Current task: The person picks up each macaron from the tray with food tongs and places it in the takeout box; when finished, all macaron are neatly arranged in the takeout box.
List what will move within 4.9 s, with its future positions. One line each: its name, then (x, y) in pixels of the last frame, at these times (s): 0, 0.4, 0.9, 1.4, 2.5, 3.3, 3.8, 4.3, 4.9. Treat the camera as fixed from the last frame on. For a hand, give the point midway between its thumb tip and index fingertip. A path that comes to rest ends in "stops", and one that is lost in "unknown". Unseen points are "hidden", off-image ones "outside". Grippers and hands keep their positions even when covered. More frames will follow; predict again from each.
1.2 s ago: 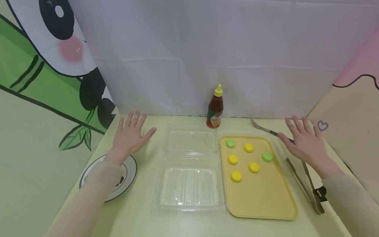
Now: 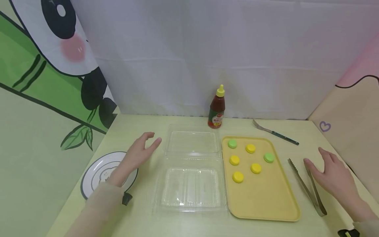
metal food tongs: (309, 188) (309, 188) (309, 188) (309, 188) (308, 187) (309, 183) (314, 173) (313, 162) (306, 152)
left hand: (152, 136) (155, 144) (156, 152) (158, 154) (161, 158) stops
right hand: (307, 154) (307, 163) (305, 170) (302, 173) (299, 176) (299, 174) (303, 166) (301, 158) (296, 152)

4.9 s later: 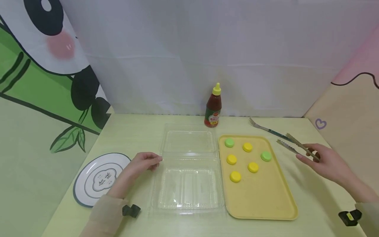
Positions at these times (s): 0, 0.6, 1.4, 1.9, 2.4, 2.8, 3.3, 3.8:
metal food tongs: (303, 151) (293, 156) (287, 159) (287, 159) (287, 159) (287, 160) (287, 159) (283, 156)
right hand: (294, 151) (285, 158) (279, 162) (278, 164) (278, 164) (278, 164) (278, 164) (276, 161)

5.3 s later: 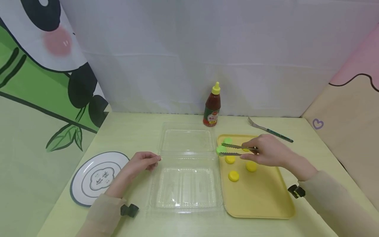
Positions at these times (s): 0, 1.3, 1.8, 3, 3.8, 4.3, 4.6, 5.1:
metal food tongs: (240, 150) (198, 165) (192, 168) (188, 171) (188, 170) (193, 167) (201, 161) (223, 149)
green macaron: (221, 150) (181, 168) (175, 172) (171, 174) stops
right hand: (236, 155) (198, 169) (190, 172) (186, 174) (186, 174) (193, 171) (198, 164) (220, 154)

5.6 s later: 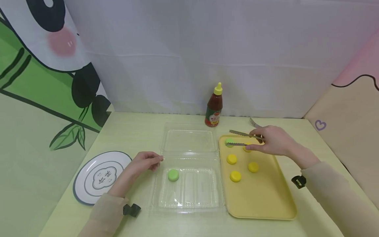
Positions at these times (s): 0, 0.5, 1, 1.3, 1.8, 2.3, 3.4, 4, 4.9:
metal food tongs: (246, 140) (260, 137) (267, 139) (268, 142) (265, 146) (264, 147) (264, 144) (255, 143) (234, 145)
yellow macaron: (247, 148) (247, 148) (247, 148) (247, 148) (247, 148) (247, 148) (246, 145) (238, 143) (216, 146)
right hand: (242, 144) (256, 141) (262, 143) (264, 147) (260, 149) (259, 149) (258, 149) (253, 148) (234, 150)

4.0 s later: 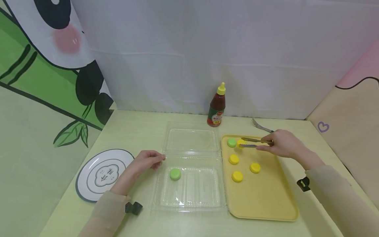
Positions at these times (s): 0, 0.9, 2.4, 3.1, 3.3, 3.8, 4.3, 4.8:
metal food tongs: (258, 144) (237, 145) (201, 166) (193, 177) (192, 180) (190, 183) stops
yellow macaron: (241, 144) (219, 146) (185, 171) (177, 183) (175, 186) (173, 190) stops
right hand: (255, 149) (237, 151) (203, 169) (193, 179) (192, 182) (191, 185) stops

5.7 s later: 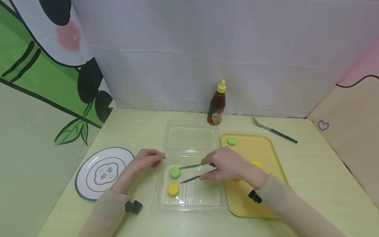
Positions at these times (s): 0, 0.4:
metal food tongs: (198, 171) (206, 167)

